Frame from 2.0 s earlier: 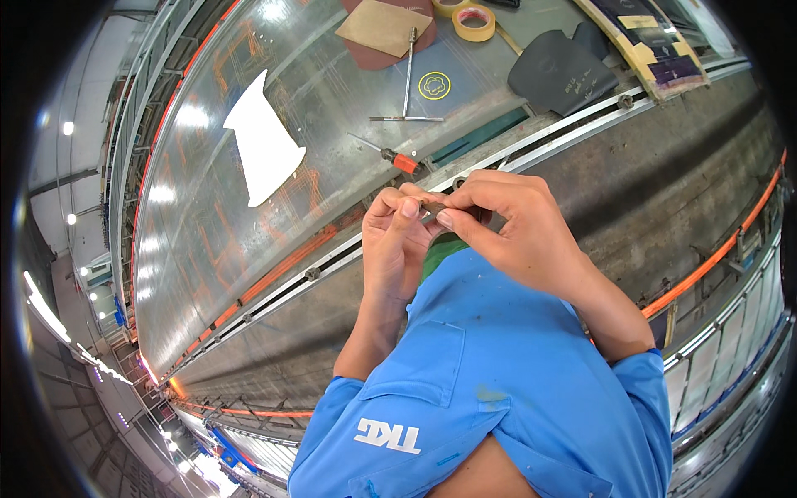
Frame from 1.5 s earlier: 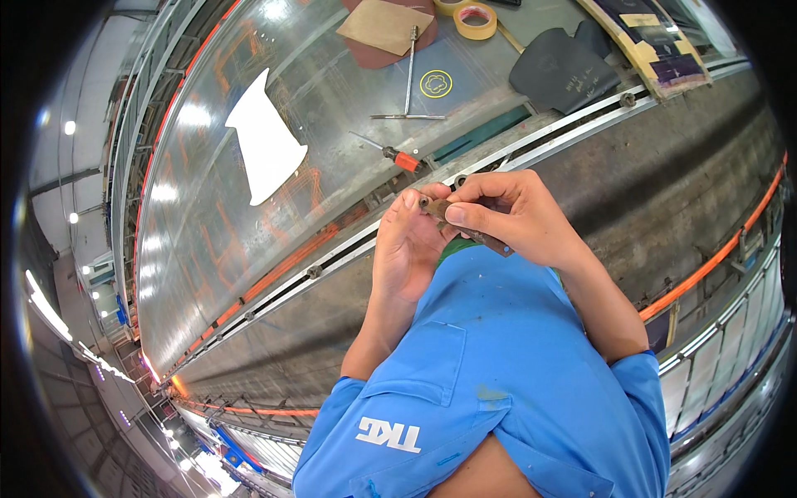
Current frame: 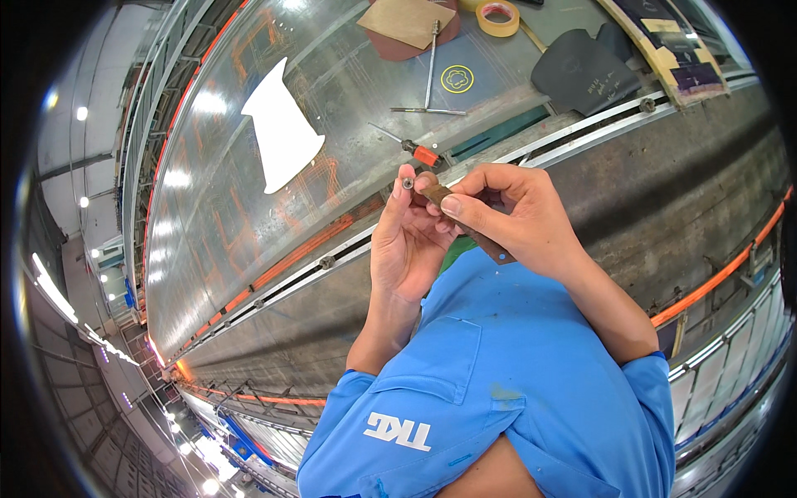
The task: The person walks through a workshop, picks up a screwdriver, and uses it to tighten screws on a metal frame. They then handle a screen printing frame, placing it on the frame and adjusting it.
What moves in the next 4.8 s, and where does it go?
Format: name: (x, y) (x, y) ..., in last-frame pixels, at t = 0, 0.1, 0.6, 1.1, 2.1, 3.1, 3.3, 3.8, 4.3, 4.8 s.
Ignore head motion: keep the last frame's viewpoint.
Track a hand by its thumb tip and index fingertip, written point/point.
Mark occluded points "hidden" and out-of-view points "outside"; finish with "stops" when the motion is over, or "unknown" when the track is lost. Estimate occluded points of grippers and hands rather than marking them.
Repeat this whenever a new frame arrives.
flat brown metal plate: (466, 224) (466, 225) (467, 227) (471, 241) (427, 192) (287, 134) (282, 132) (271, 135) (298, 141) (330, 147)
small silver screw: (407, 183) (408, 185) (415, 190) (432, 225) hidden hidden hidden hidden hidden hidden
small dark screw: hidden hidden hidden hidden hidden (292, 128) (286, 132) (299, 133) (314, 143) (319, 138)
left hand: (393, 185)/(404, 169) (394, 187)/(404, 169) (398, 190)/(413, 170) (422, 218)/(435, 214) (385, 141)/(383, 138) (286, 133)/(289, 123) (283, 135)/(285, 129) (290, 136)/(298, 127) (305, 143)/(317, 140) (308, 141)/(319, 137)
right hand: (455, 202)/(454, 211) (455, 204)/(454, 213) (455, 207)/(456, 215) (460, 225)/(459, 231) (431, 180)/(433, 186) (309, 136)/(310, 131) (305, 136)/(306, 130) (293, 140)/(295, 133) (319, 145)/(325, 144) (337, 135)/(343, 140)

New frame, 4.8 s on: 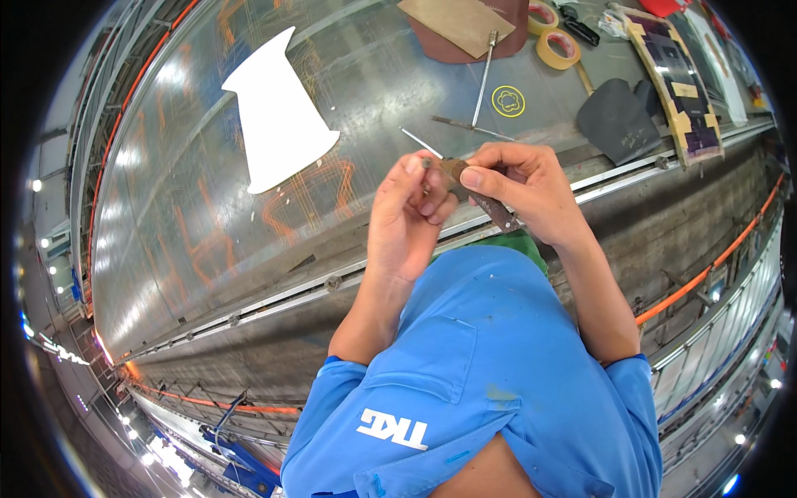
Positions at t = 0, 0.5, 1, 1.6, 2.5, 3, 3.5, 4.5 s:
flat brown metal plate: (479, 195) (523, 142) (522, 113) stops
red-handled screwdriver: (433, 152) (433, 152) (502, 157) (767, 278) (774, 232) (763, 149) hidden hidden
purple screen printing frame: (677, 85) (677, 85) (677, 85) (677, 85) (681, 90) (664, 87) (663, 83) (662, 73)
left hand: (408, 163)/(424, 161) (358, 190)/(365, 191) (347, 195)/(354, 193) (598, 197)/(598, 196) (667, 135)/(668, 140) (657, 115)/(648, 128) (648, 109)/(643, 123) (638, 90)/(634, 103)
right hand: (472, 174)/(464, 176) (522, 130)/(525, 121) (446, 177)/(450, 162) (609, 229)/(609, 218) (703, 228)/(700, 231) (707, 144)/(707, 145) (706, 129)/(704, 134) (711, 112)/(706, 117)

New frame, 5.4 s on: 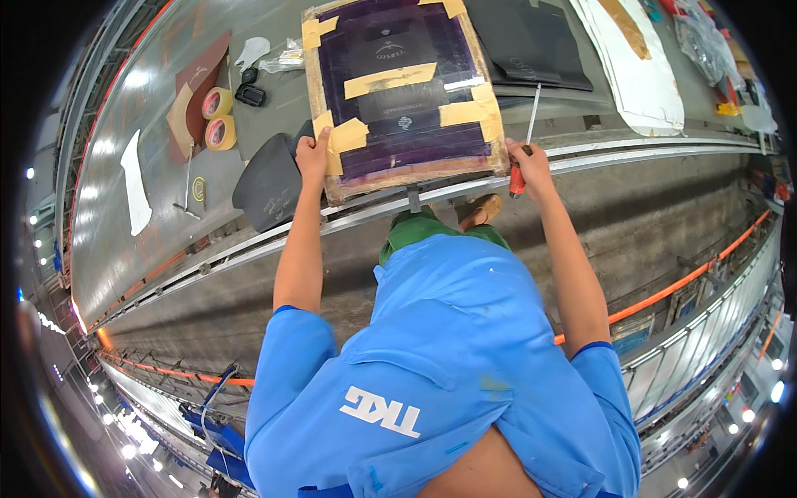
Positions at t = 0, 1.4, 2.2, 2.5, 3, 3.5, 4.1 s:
red-handled screwdriver: (527, 149) (516, 152) (579, 207) (603, 232) (622, 183) (592, 112) (566, 108)
purple screen printing frame: (394, 85) (426, 82) (454, 83) (460, 117) (476, 123) (484, 148) (472, 143)
left hand: (328, 128)/(314, 151) (351, 144)/(355, 153) (343, 144)/(347, 155) (398, 174)/(386, 188) (417, 208)/(410, 230) (461, 238)/(465, 254) (445, 234)/(449, 251)
right hand: (510, 141)/(509, 150) (503, 154)/(512, 162) (487, 147)/(493, 138) (582, 214)/(592, 222) (605, 178)/(616, 180) (576, 113)/(583, 111) (553, 113)/(558, 110)

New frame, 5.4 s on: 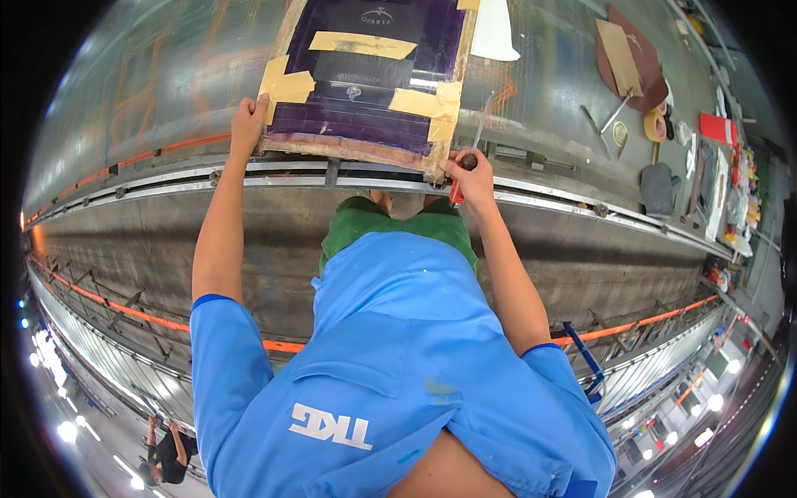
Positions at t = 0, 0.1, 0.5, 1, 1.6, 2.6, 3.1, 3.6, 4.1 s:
small dark screw: hidden hidden hidden hidden hidden (425, 212) (441, 210) hidden hidden
red-handled screwdriver: (470, 161) (473, 162) (497, 204) (475, 288) (471, 293) (468, 284) (473, 276) (488, 252) (488, 242)
left hand: (266, 96)/(252, 115) (266, 98)/(256, 115) (235, 122)/(247, 129) (403, 205)/(421, 213) (420, 208)/(438, 211) (416, 204)/(432, 211) (433, 205)/(448, 213) (450, 196)/(464, 196) (451, 195)/(463, 195)
right hand: (444, 164)/(458, 162) (447, 163)/(460, 162) (479, 203)/(485, 200) (470, 301)/(474, 279) (468, 307)/(473, 277) (467, 301)/(475, 266) (479, 302)/(483, 259) (498, 287)/(501, 248) (500, 276)/(499, 236)

